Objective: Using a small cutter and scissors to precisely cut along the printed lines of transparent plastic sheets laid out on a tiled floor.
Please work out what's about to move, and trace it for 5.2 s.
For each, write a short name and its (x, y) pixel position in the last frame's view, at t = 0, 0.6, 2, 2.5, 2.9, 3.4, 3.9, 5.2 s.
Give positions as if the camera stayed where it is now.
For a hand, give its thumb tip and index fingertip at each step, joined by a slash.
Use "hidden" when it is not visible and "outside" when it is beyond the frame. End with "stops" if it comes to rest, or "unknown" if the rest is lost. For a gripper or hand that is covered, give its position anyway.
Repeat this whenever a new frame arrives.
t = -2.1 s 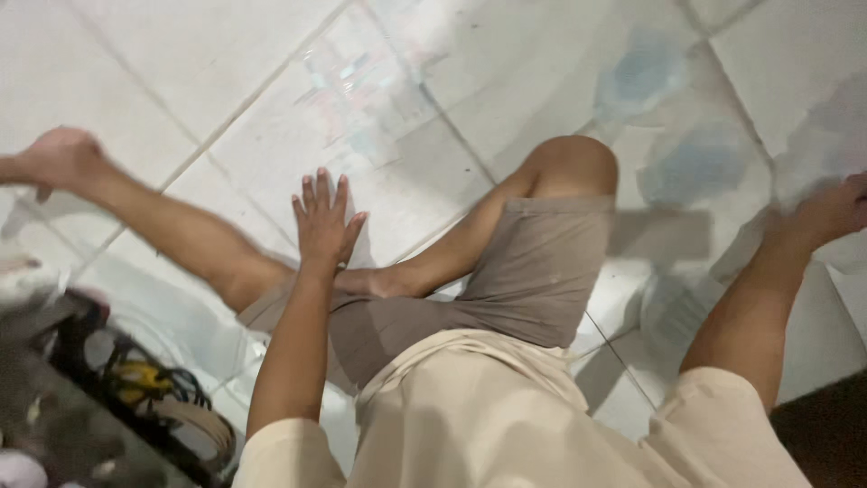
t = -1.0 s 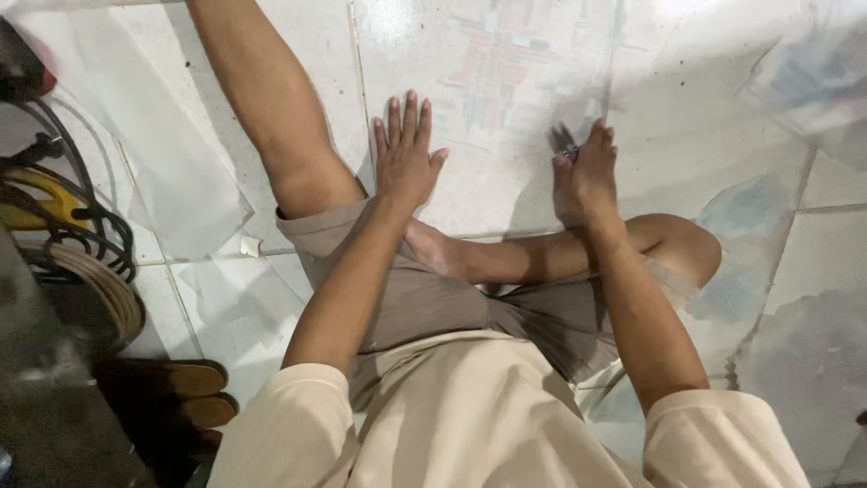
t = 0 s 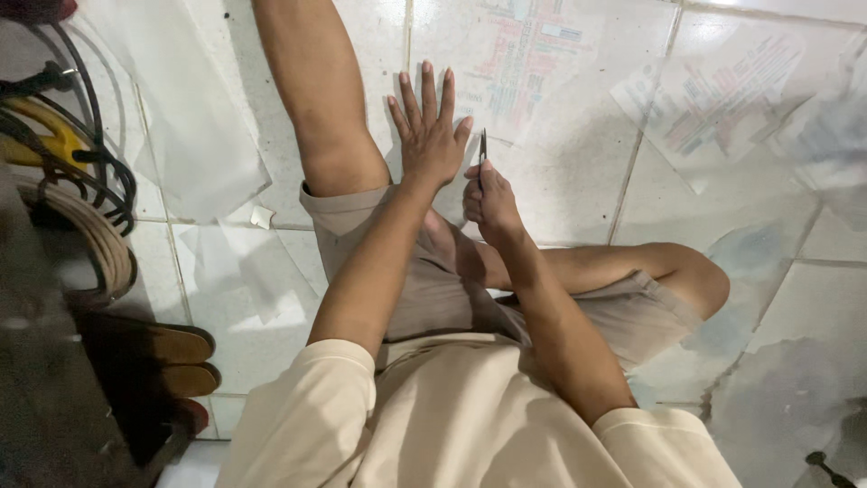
blue-handled thread snips: (482, 152) (482, 141) (484, 91) (455, 27) (474, 82) (824, 286) (773, 369) (581, 48)
printed transparent plastic piece: (522, 61) (531, 63) (533, 37) (535, 30) (538, 42) (539, 45) (539, 45) hidden
printed transparent plastic piece: (715, 95) (715, 95) (715, 95) (715, 95) (715, 95) (715, 95) (715, 95) (519, 101)
left hand: (471, 118)/(447, 72) (475, 121)/(449, 70) (476, 119)/(437, 68) (476, 122)/(426, 73) (476, 124)/(426, 72) (485, 148)/(465, 79) (493, 159)/(495, 108) (507, 185)/(518, 131)
right hand: (489, 159)/(471, 176) (488, 150)/(473, 171) (499, 94)/(513, 113) (461, 47)/(462, 67) (477, 97)/(486, 95) (782, 269)/(776, 276) (763, 350)/(748, 351) (574, 65)/(581, 64)

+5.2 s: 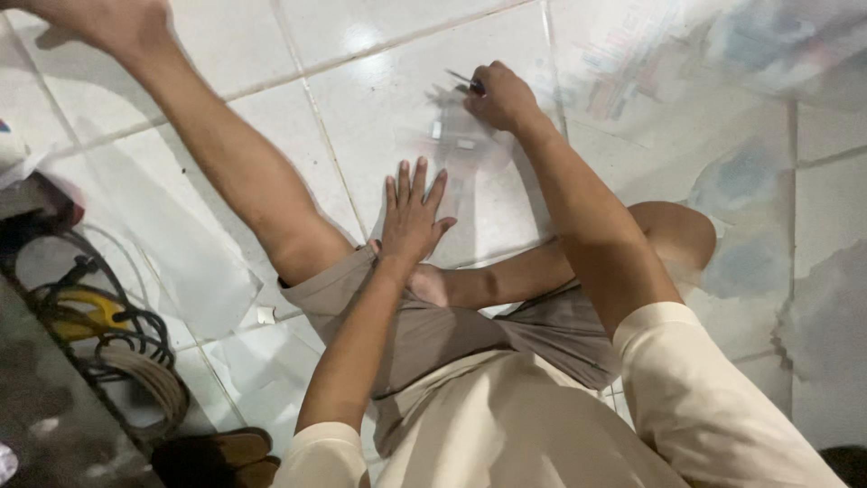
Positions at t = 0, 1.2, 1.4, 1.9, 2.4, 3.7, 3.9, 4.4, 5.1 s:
blue-handled thread snips: (467, 83) (863, 352) (734, 269) (483, 246) (458, 216) (458, 177) (458, 171) (426, 169) (555, 92)
printed transparent plastic piece: (454, 136) (476, 105) (476, 105) (476, 105) (476, 105) (490, 108) (496, 102) (492, 104) (492, 115)
left hand: (454, 220)/(443, 172) (513, 203)/(502, 156) (482, 221)/(466, 177) (422, 199)/(398, 163) (441, 192)/(412, 157) (445, 194)/(416, 155) (446, 196)/(419, 154) (448, 194)/(391, 156) (446, 194)/(392, 155)
right hand: (467, 98)/(475, 93) (858, 346)/(840, 341) (773, 262)/(777, 244) (487, 238)/(474, 244) (466, 221)/(453, 237) (467, 177)/(467, 201) (470, 171)/(479, 192) (432, 168)/(449, 186) (532, 104)/(540, 97)

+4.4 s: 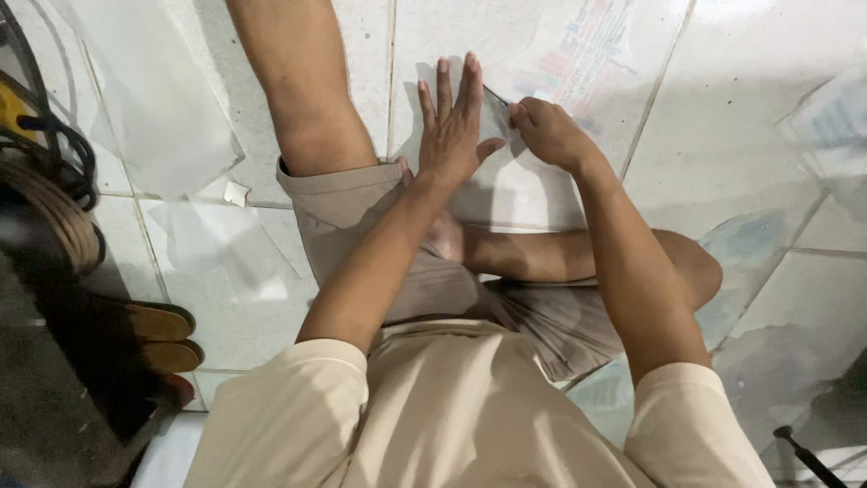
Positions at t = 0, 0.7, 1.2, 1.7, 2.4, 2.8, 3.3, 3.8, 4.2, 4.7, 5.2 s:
blue-handled thread snips: (501, 102) (674, 79) (796, 195) (759, 443) (708, 318) (771, 393) (759, 333) (815, 104) (829, 110) outside (741, 111)
printed transparent plastic piece: (583, 57) (572, 69) (685, 130) (767, 389) (781, 400) (792, 408) (792, 408) hidden hidden hidden hidden
small clear plastic label cutout: hidden hidden hidden (531, 138) (688, 299) (741, 348) hidden hidden hidden hidden hidden
large printed transparent plastic sheet: hidden hidden hidden hidden hidden hidden hidden outside (866, 148) outside outside
left hand: (505, 140)/(475, 67) (504, 139)/(474, 66) (516, 146)/(496, 78) (538, 154)/(526, 102) (677, 311)/(731, 279) (582, 277)/(604, 228) (528, 254)/(536, 208) (545, 254)/(548, 207) (543, 251)/(549, 204) (538, 252)/(543, 206) (527, 232)/(530, 185)
right hand: (512, 104)/(516, 132) (644, 81)/(654, 76) (775, 192)/(777, 202) (753, 428)/(749, 421) (692, 309)/(702, 295) (745, 362)/(750, 369) (764, 324)/(752, 316) (804, 102)/(819, 121) (821, 120)/(810, 133) outside (737, 131)/(767, 113)

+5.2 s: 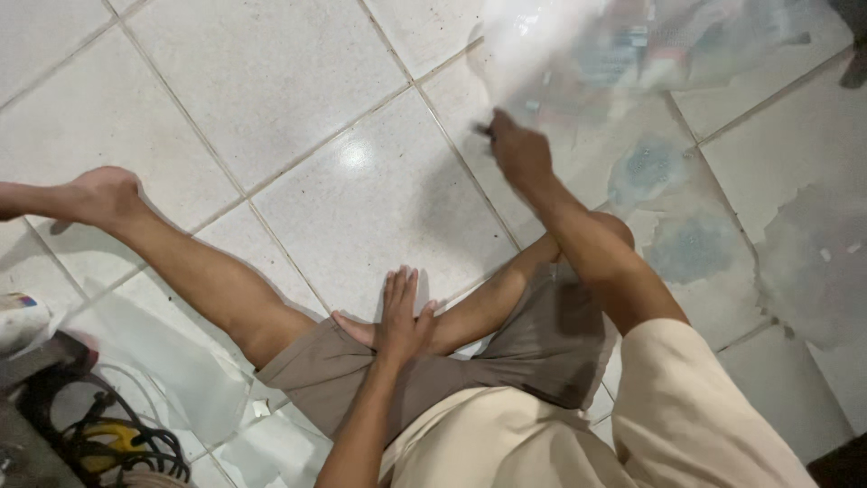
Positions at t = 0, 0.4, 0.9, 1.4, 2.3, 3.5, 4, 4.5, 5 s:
blue-handled thread snips: (485, 131) (449, 299) (458, 243) (421, 252) (408, 206) (382, 152) (384, 133) (378, 122) (373, 127)
large printed transparent plastic sheet: (555, 68) (410, 147) (344, 155) (355, 169) (362, 172) (357, 166) (358, 163) (343, 147) (335, 148)
left hand: (435, 300)/(415, 269) (406, 218)/(402, 188) (407, 209)/(373, 189) (373, 200)/(347, 174) (390, 188)/(359, 156) (385, 191)/(358, 156) (388, 190)/(357, 156) (397, 161)/(363, 125) (344, 168)/(308, 133)
right hand: (498, 140)/(498, 120) (459, 290)/(457, 286) (456, 257)/(453, 246) (425, 250)/(415, 262) (416, 207)/(411, 227) (390, 151)/(379, 167) (393, 128)/(385, 147) (385, 116)/(386, 142) (382, 133)/(386, 156)

